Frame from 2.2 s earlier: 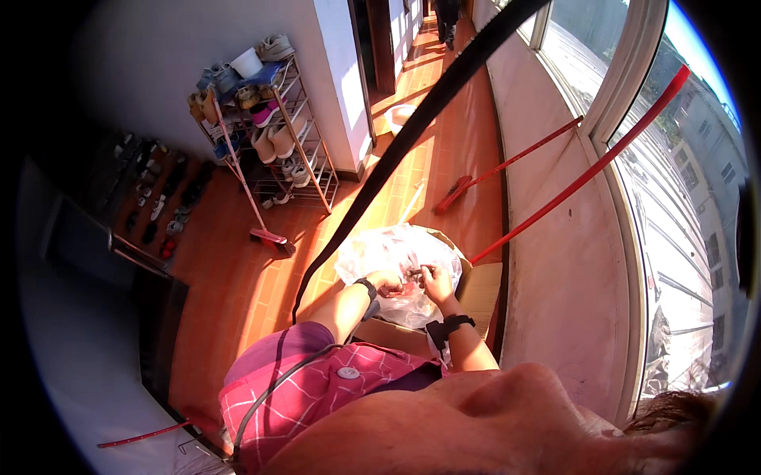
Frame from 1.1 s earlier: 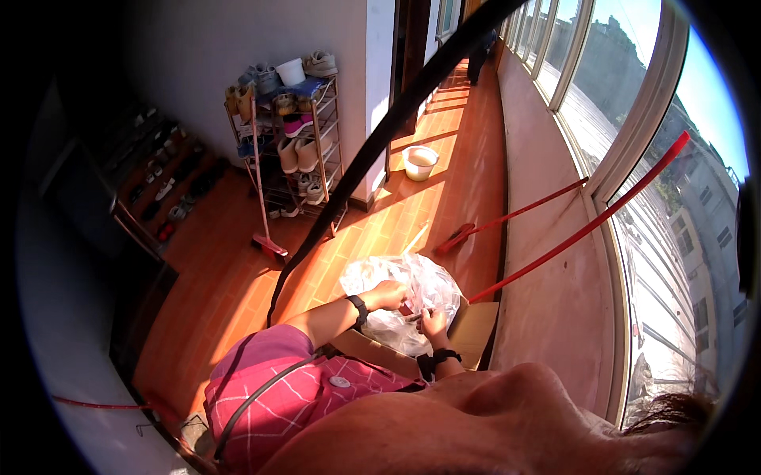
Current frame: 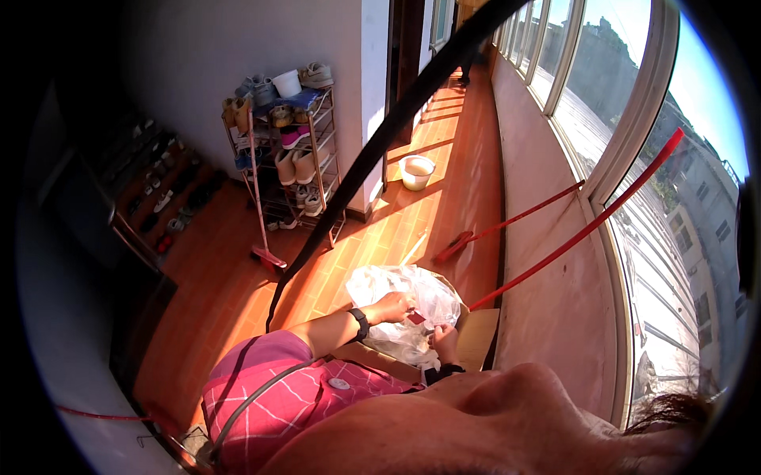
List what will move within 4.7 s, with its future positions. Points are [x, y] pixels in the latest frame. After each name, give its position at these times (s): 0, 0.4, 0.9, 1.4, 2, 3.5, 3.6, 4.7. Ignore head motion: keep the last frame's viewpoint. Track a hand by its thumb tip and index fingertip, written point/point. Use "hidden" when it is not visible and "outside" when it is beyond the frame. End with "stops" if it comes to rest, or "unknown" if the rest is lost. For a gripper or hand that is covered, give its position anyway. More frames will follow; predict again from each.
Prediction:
small red paper packet: [415, 317] [399, 328] [402, 318] [410, 319] [410, 313] [404, 316] [403, 309] [396, 336]
small black-handled brush: [429, 331] [431, 314] [424, 318] [424, 317] [423, 322] [421, 332] [423, 339] [418, 355]
left hand: [408, 315]/[408, 313] [396, 325]/[396, 322] [399, 312]/[400, 309] [405, 314]/[404, 312] [406, 308]/[403, 305] [399, 311]/[397, 308] [397, 306]/[395, 303] [392, 332]/[391, 329]
right hand: [434, 325]/[431, 325] [446, 314]/[440, 313] [437, 319]/[431, 319] [439, 317]/[432, 315] [432, 323]/[427, 322] [426, 340]/[424, 339] [429, 345]/[426, 344] [426, 365]/[423, 363]

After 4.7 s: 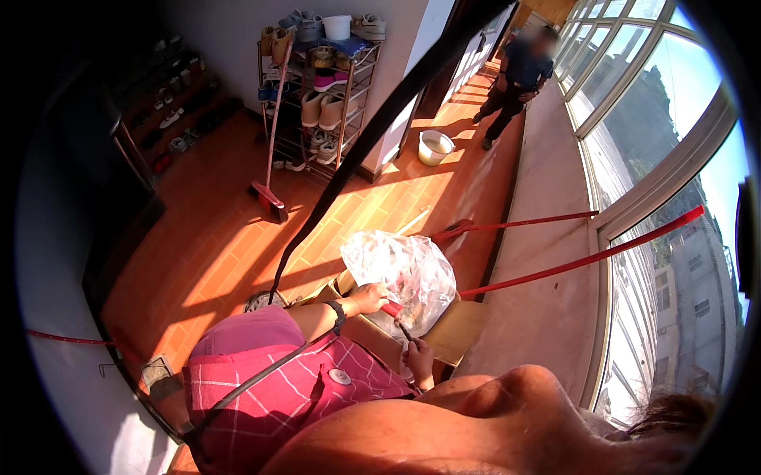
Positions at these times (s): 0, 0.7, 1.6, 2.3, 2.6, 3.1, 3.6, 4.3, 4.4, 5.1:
small red paper packet: [390, 308] [392, 280] [466, 321] [488, 388] [495, 414] [504, 451] outside outside outside outside
left hand: [387, 303]/[387, 299] [387, 274]/[383, 276] [464, 315]/[459, 311] [491, 428]/[489, 423] [496, 451]/[497, 446] [503, 449]/[502, 444] [498, 473]/[497, 470] outside outside outside
right hand: [412, 343]/[408, 340] [411, 344]/[406, 343] [418, 355]/[415, 353] [437, 409]/[432, 408] [448, 427]/[443, 425] [455, 441]/[451, 439] [460, 443]/[457, 441] outside outside outside

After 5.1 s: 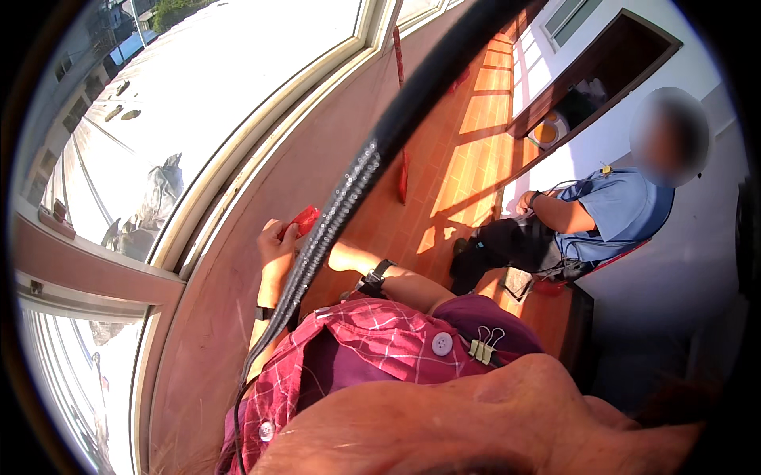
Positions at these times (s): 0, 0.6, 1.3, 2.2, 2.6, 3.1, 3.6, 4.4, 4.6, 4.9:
small red paper packet: [302, 221] [263, 228] [217, 225] [240, 197] [243, 189] [236, 190] [219, 206] [218, 207] [220, 209] [206, 216]
small black-handled brush: hidden [349, 165] hidden hidden hidden hidden hidden [237, 174] [309, 87] [311, 82]
left hand: [294, 224]/[293, 229] [250, 240]/[251, 243] [217, 233]/[216, 232] [229, 216]/[227, 215] [234, 200]/[232, 200] [227, 202]/[225, 202] [214, 220]/[211, 221] stops
right hand: [320, 254]/[316, 251] [365, 166]/[359, 159] [377, 53]/[377, 55] [320, 102]/[320, 106] [322, 90]/[327, 92] [299, 96]/[307, 93] [282, 117]/[290, 117] [244, 162]/[243, 169] [323, 84]/[319, 80] [315, 92]/[317, 85]

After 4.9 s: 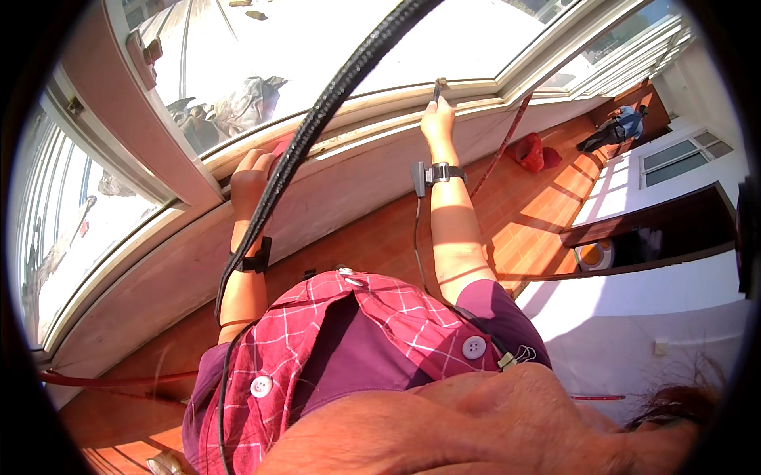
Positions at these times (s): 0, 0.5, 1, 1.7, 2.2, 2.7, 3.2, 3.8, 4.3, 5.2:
small red paper packet: [281, 148] [281, 153] [280, 157] [269, 163] [275, 147] [198, 182] [219, 192] [224, 200] [216, 193] [227, 177]
small black-handled brush: [438, 93] [455, 93] [390, 121] [346, 115] [314, 112] [207, 156] [304, 129] [260, 160] [235, 149] [390, 102]
left hand: [281, 158]/[278, 156] [269, 161]/[266, 160] [265, 166]/[262, 164] [255, 168]/[252, 166] [281, 146]/[278, 145] [187, 189]/[186, 187] [205, 200]/[205, 202] [209, 210]/[211, 207] [204, 202]/[206, 202] [213, 194]/[213, 189]
right hand: [436, 103]/[440, 98] [455, 104]/[450, 99] [406, 132]/[402, 121] [462, 102]/[464, 95] [340, 137]/[343, 119] [228, 180]/[224, 159] [318, 140]/[312, 121] [277, 169]/[270, 155] [252, 161]/[244, 150] [386, 114]/[385, 104]

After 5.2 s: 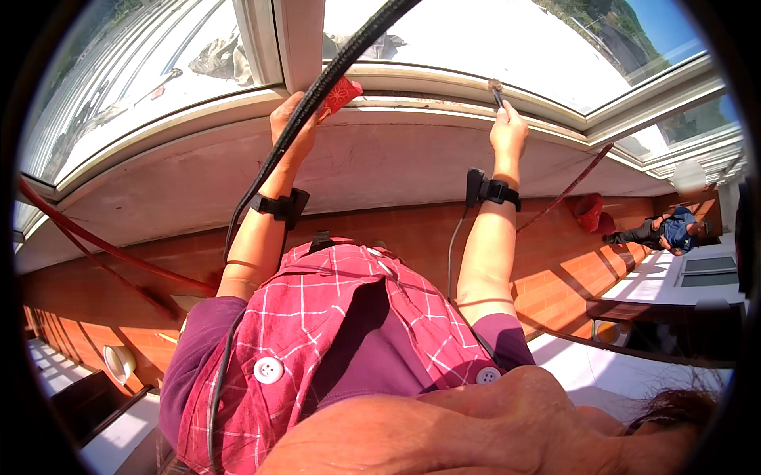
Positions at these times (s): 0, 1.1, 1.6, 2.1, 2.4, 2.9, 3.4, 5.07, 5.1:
small red paper packet: [340, 96] [381, 102] [367, 110] [349, 109] [356, 108] [336, 104] [350, 106] [264, 136] [264, 136]
small black-handled brush: [498, 97] [456, 92] [565, 135] [507, 121] [540, 127] [518, 114] [491, 99] [408, 94] [412, 94]
left hand: [320, 105]/[321, 101] [360, 105]/[360, 103] [340, 115]/[343, 112] [324, 114]/[327, 108] [325, 115]/[328, 109] [318, 109]/[318, 102] [327, 110]/[330, 104] [246, 150]/[247, 143] [246, 150]/[247, 142]
right hand: [492, 105]/[493, 97] [470, 109]/[475, 101] [566, 141]/[567, 138] [513, 126]/[514, 125] [544, 127]/[543, 130] [455, 124]/[452, 123] [477, 90]/[474, 103] [405, 78]/[402, 91] [406, 77]/[403, 90]

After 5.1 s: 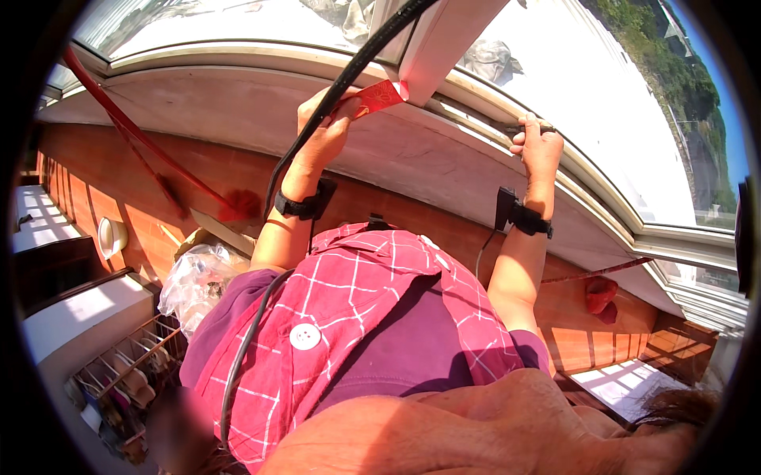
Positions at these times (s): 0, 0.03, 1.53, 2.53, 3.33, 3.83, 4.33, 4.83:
small red paper packet: [378, 97] [378, 97] [486, 116] [474, 112] [475, 118] [470, 120] [477, 118] [479, 118]
small black-handled brush: [523, 129] [528, 132] [533, 142] [519, 130] [509, 131] [543, 140] [528, 126] [511, 122]
left hand: [354, 101]/[358, 94] [353, 100]/[358, 94] [464, 109]/[473, 109] [464, 132]/[455, 117] [463, 124]/[459, 124] [475, 142]/[462, 123] [470, 143]/[465, 124] [465, 139]/[466, 122]
right hand: [529, 114]/[519, 123] [531, 115]/[521, 123] [548, 138]/[540, 137] [532, 126]/[525, 125] [512, 125]/[508, 125] [536, 133]/[535, 141] [521, 119]/[519, 131] [513, 115]/[506, 119]

